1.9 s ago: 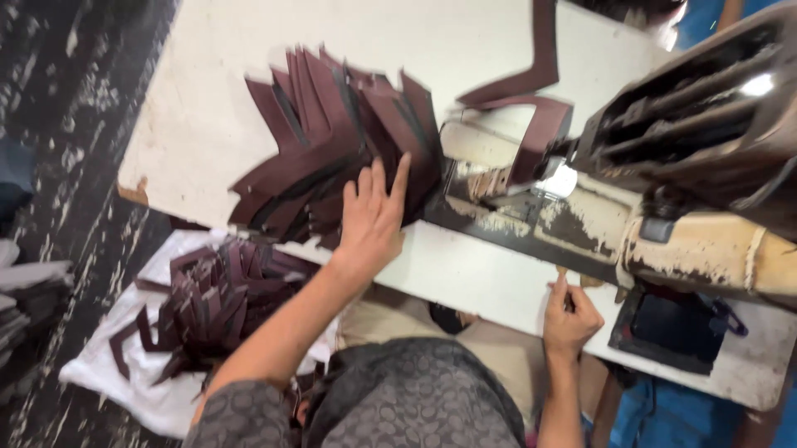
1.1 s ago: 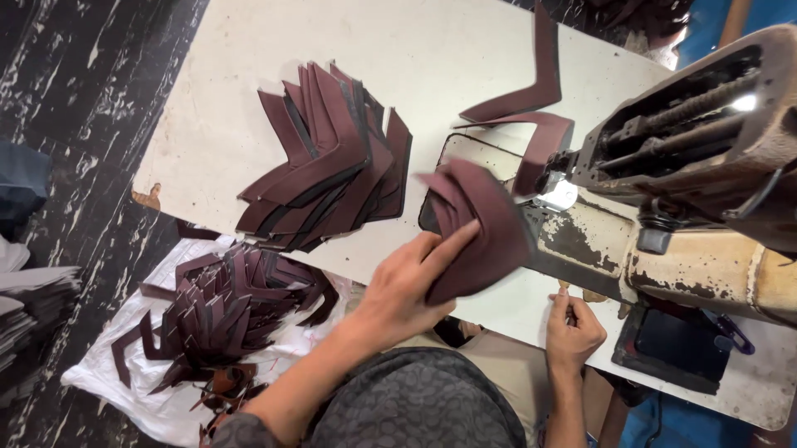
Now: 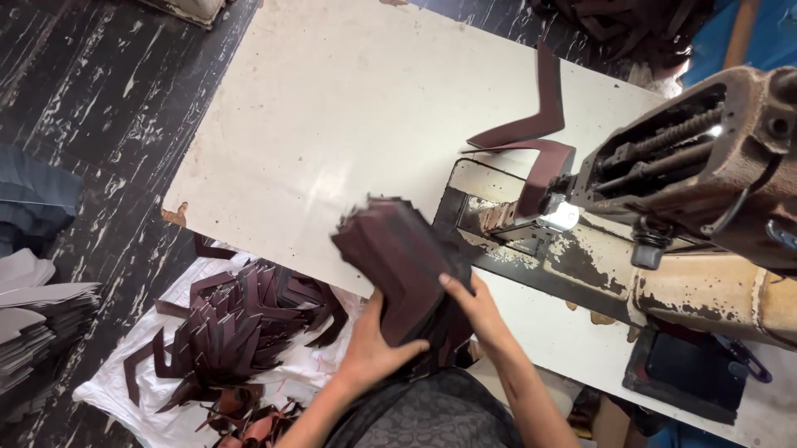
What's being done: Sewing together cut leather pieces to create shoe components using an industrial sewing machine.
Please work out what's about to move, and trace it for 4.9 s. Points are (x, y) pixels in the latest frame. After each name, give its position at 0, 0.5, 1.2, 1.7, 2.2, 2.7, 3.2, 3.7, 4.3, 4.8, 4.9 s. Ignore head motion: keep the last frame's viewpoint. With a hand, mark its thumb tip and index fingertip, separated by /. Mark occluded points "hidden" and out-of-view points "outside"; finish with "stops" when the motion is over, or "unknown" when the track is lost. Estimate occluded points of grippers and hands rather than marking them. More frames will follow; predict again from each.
large stack of maroon leather pieces: (405, 274) (626, 361) (620, 294) (602, 310) (645, 320) stops
V-shaped maroon leather piece: hidden (451, 301) (451, 301) (409, 300) (542, 325) (543, 326) (544, 314) (552, 266) (551, 223) stops
left hand: (423, 344)/(380, 281) (525, 413)/(584, 365) (533, 328)/(524, 276) (414, 329)/(417, 296) (531, 415)/(545, 370) (517, 289)/(531, 254) (525, 267)/(543, 233) (517, 269)/(540, 237) (529, 242)/(539, 232) (523, 256)/(531, 230) (526, 262)/(533, 231)
right hand: (447, 276)/(441, 270) (612, 367)/(585, 330) (647, 300)/(687, 286) (623, 268)/(639, 252) (536, 327)/(524, 331) (549, 290)/(560, 270) (540, 276)/(539, 261) (542, 273)/(541, 259) (554, 270)/(552, 259) (545, 272)/(547, 258) (544, 272)/(545, 257)

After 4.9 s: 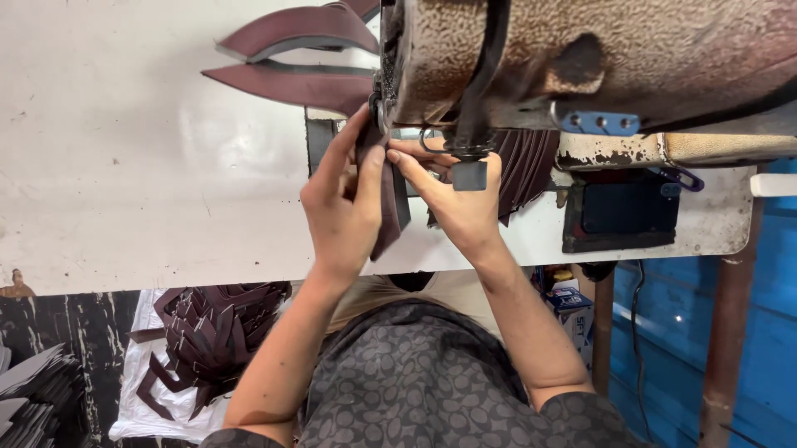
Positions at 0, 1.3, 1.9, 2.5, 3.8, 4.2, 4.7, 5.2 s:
V-shaped maroon leather piece: (355, 97) (372, 51) hidden hidden hidden hidden hidden hidden
V-shaped maroon leather piece: hidden (407, 227) (388, 198) (372, 142) (370, 95) (361, 95) (359, 74) hidden
left hand: (375, 155)/(364, 113) (374, 185)/(360, 140) (372, 140)/(370, 98) (364, 133)/(368, 103) (374, 200)/(353, 152) (365, 139)/(350, 93) (374, 197)/(335, 145) (369, 157)/(365, 113)
right hand: (400, 157)/(397, 137) (413, 173)/(414, 150) (407, 158)/(400, 139) (405, 158)/(400, 137) (401, 159)/(401, 142) (524, 100)/(534, 95) (417, 208)/(420, 177) (403, 162)/(399, 143)

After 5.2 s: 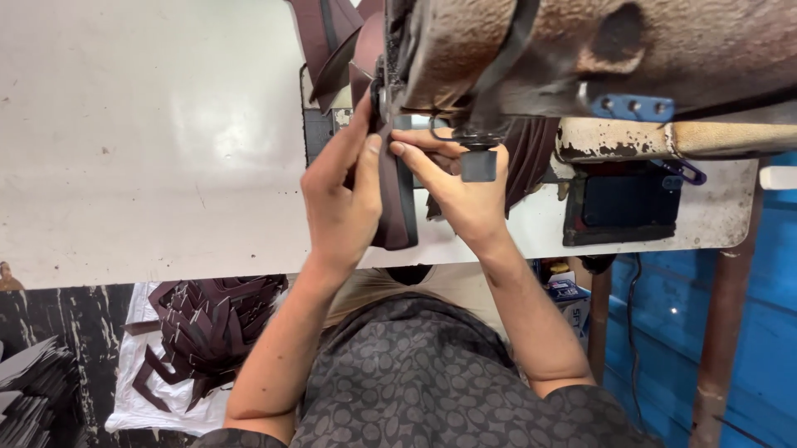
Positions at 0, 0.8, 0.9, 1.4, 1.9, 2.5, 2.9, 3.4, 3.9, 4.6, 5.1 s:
V-shaped maroon leather piece: (394, 199) (378, 121) (375, 108) (355, 104) (366, 44) (373, 18) (370, 20) hidden hidden hidden hidden
V-shaped maroon leather piece: hidden hidden hidden hidden hidden hidden (410, 205) (393, 203) (383, 162) (363, 78) (370, 117)
left hand: (370, 142)/(366, 95) (369, 114)/(376, 86) (372, 102)/(379, 87) (381, 139)/(375, 97) (378, 181)/(349, 122) (368, 118)/(356, 61) (400, 189)/(369, 133) (370, 137)/(367, 88) (377, 183)/(368, 126) (369, 91)/(376, 83) (382, 138)/(374, 94)
right hand: (406, 148)/(402, 128) (408, 146)/(406, 125) (409, 144)/(405, 123) (407, 142)/(403, 123) (405, 143)/(401, 123) (531, 89)/(543, 77) (417, 217)/(440, 184) (406, 146)/(402, 127) (409, 143)/(402, 124) (412, 139)/(406, 124) (405, 144)/(402, 126)

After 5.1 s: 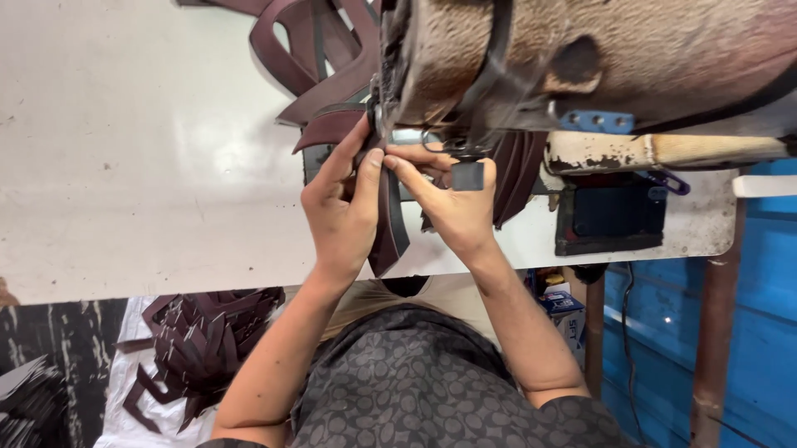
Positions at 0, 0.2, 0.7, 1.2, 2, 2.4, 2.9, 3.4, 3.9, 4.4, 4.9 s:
V-shaped maroon leather piece: (364, 137) (360, 116) (365, 99) (353, 91) (348, 85) (348, 85) hidden hidden hidden hidden hidden
V-shaped maroon leather piece: hidden hidden hidden (526, 158) (374, 220) (382, 215) (383, 205) (365, 152) (347, 104) (352, 135) (356, 82)
left hand: (376, 157)/(366, 116) (370, 163)/(358, 120) (366, 174)/(351, 125) (359, 156)/(344, 114) (364, 200)/(351, 155) (366, 180)/(353, 134) (366, 156)/(357, 113) (354, 157)/(354, 112) (353, 124)/(366, 112) (373, 167)/(364, 126) (371, 200)/(342, 147)
right hand: (397, 162)/(394, 145) (395, 164)/(391, 145) (482, 115)/(487, 113) (498, 154)/(533, 125) (401, 137)/(403, 133) (410, 159)/(407, 145) (398, 165)/(393, 145) (397, 162)/(392, 142) (428, 146)/(429, 150) (395, 165)/(394, 144) (396, 161)/(392, 143)

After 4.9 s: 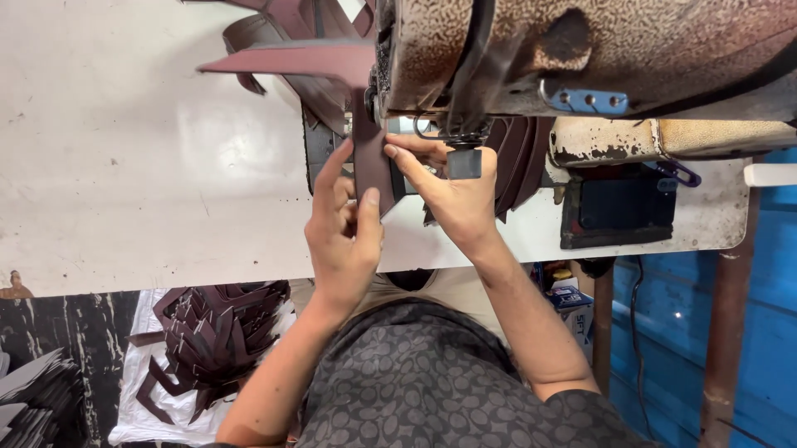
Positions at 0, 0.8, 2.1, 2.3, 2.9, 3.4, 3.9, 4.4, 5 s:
V-shaped maroon leather piece: (355, 72) (347, 49) (297, 72) (297, 72) hidden hidden hidden hidden hidden
V-shaped maroon leather piece: hidden (521, 141) (368, 173) (361, 149) (352, 104) (353, 94) (359, 49) (358, 60) (361, 49)
left hand: (372, 192)/(343, 139) (363, 141)/(346, 87) (356, 185)/(352, 137) (351, 151)/(352, 107) (363, 139)/(365, 114) (370, 164)/(354, 119) (363, 184)/(340, 130) (360, 121)/(349, 69) (371, 201)/(328, 151)
right hand: (398, 153)/(394, 135) (492, 142)/(514, 115) (398, 156)/(392, 136) (396, 156)/(390, 136) (403, 150)/(398, 135) (397, 156)/(391, 139) (505, 112)/(513, 98) (508, 131)/(528, 116) (425, 196)/(431, 158)

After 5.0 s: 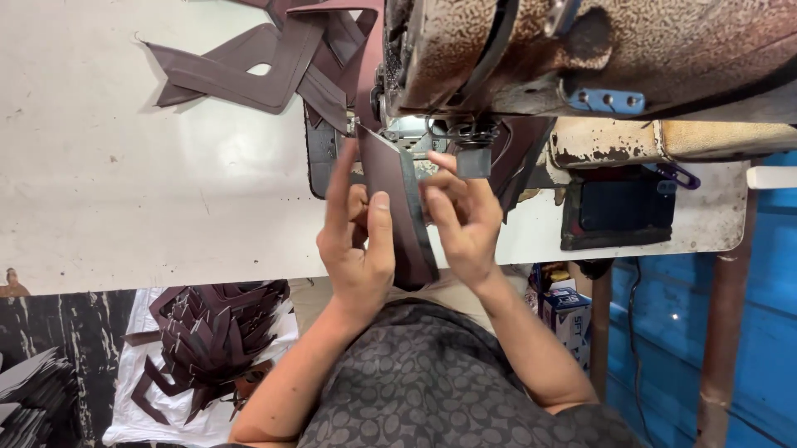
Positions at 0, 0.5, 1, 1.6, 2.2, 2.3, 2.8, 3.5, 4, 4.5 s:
V-shaped maroon leather piece: (401, 218) (389, 200) (371, 153) (353, 86) (361, 110) (358, 95) (358, 60) (340, 74) stops
V-shaped maroon leather piece: hidden hidden hidden hidden hidden hidden hidden (414, 213) (387, 207) (373, 165)
left hand: (377, 199)/(335, 147) (366, 145)/(367, 101) (362, 157)/(362, 107) (359, 105)/(370, 97) (366, 137)/(365, 109) (368, 142)/(361, 104) (363, 167)/(342, 115) (415, 218)/(401, 177) (370, 161)/(366, 116) (365, 175)/(361, 123)
right hand: (431, 194)/(438, 156) (403, 152)/(401, 132) (404, 153)/(398, 134) (404, 149)/(400, 130) (398, 153)/(394, 134) (401, 155)/(395, 137) (446, 143)/(455, 127) (406, 246)/(441, 217) (403, 158)/(401, 138) (405, 158)/(401, 139)

